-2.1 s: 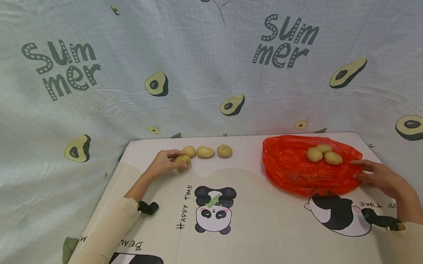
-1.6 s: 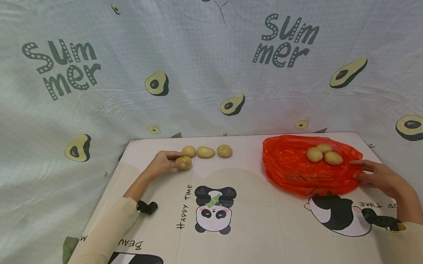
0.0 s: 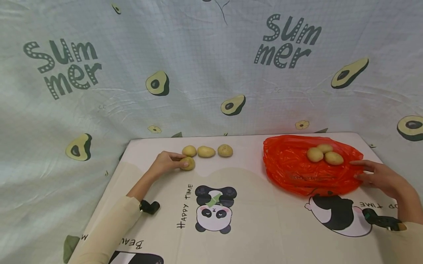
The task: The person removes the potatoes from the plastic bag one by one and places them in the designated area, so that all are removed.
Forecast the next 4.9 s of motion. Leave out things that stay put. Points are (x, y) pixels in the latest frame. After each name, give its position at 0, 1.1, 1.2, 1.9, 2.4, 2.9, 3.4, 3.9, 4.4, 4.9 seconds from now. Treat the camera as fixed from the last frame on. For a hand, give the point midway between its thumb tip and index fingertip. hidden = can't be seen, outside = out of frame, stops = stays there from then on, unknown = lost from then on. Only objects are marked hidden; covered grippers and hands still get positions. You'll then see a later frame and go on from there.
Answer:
left hand: (184, 161) (182, 161) (182, 161) (182, 161) (188, 148) (206, 150) (226, 149) (247, 148) (259, 148) (265, 151)

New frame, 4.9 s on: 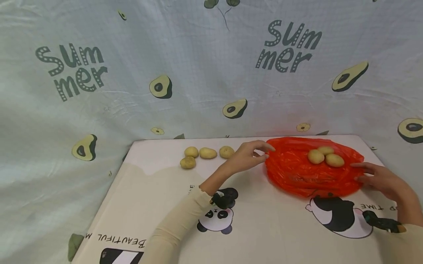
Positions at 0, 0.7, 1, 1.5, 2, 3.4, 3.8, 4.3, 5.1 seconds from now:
left hand: (267, 154) (271, 156) (278, 156) (291, 153) (307, 145) (322, 158) (320, 158) (318, 161) (310, 167)

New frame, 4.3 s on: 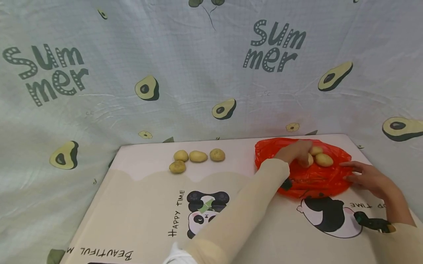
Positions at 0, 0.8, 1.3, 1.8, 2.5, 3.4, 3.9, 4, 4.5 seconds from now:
yellow potato: (306, 159) (301, 162) (303, 158) (300, 161) (293, 164) (282, 166) (274, 166) (272, 167) (257, 165)
left hand: (307, 160) (300, 167) (307, 161) (308, 166) (298, 166) (287, 167) (279, 166) (277, 167) (261, 163)

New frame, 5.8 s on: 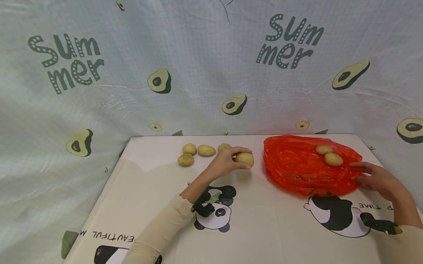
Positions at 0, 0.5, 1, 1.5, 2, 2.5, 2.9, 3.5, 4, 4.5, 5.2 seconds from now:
yellow potato: (244, 160) (237, 161) (228, 160) (223, 160) (219, 159) (215, 159) (213, 160) (211, 160) (209, 159) stops
left hand: (248, 161) (240, 161) (231, 160) (226, 160) (221, 159) (218, 159) (215, 160) (213, 159) (212, 159) (209, 158) (208, 159)

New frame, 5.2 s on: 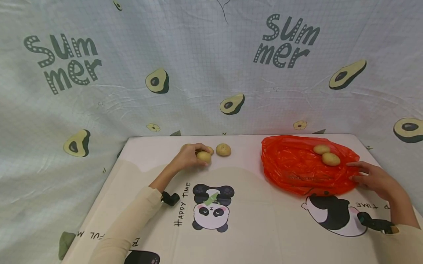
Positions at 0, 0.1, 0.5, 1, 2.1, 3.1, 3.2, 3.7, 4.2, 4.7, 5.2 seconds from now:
left hand: (206, 159) (207, 159) (209, 158) (208, 162) (202, 161) (231, 156) (237, 156) (261, 157) (275, 154) (286, 151) (294, 152)

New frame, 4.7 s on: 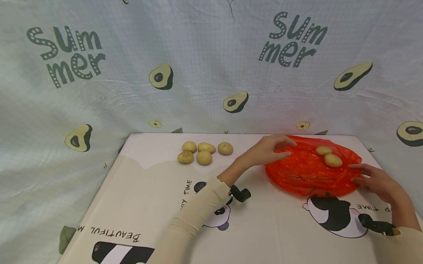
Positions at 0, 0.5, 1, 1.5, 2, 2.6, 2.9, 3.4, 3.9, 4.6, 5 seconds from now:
yellow potato: (324, 150) (324, 150) (324, 150) (324, 150) (324, 150) hidden hidden hidden hidden (325, 159) (325, 157)
left hand: (289, 151) (298, 152) (304, 153) (309, 154) (323, 156) (335, 156) (336, 161) (334, 160) (326, 158) stops

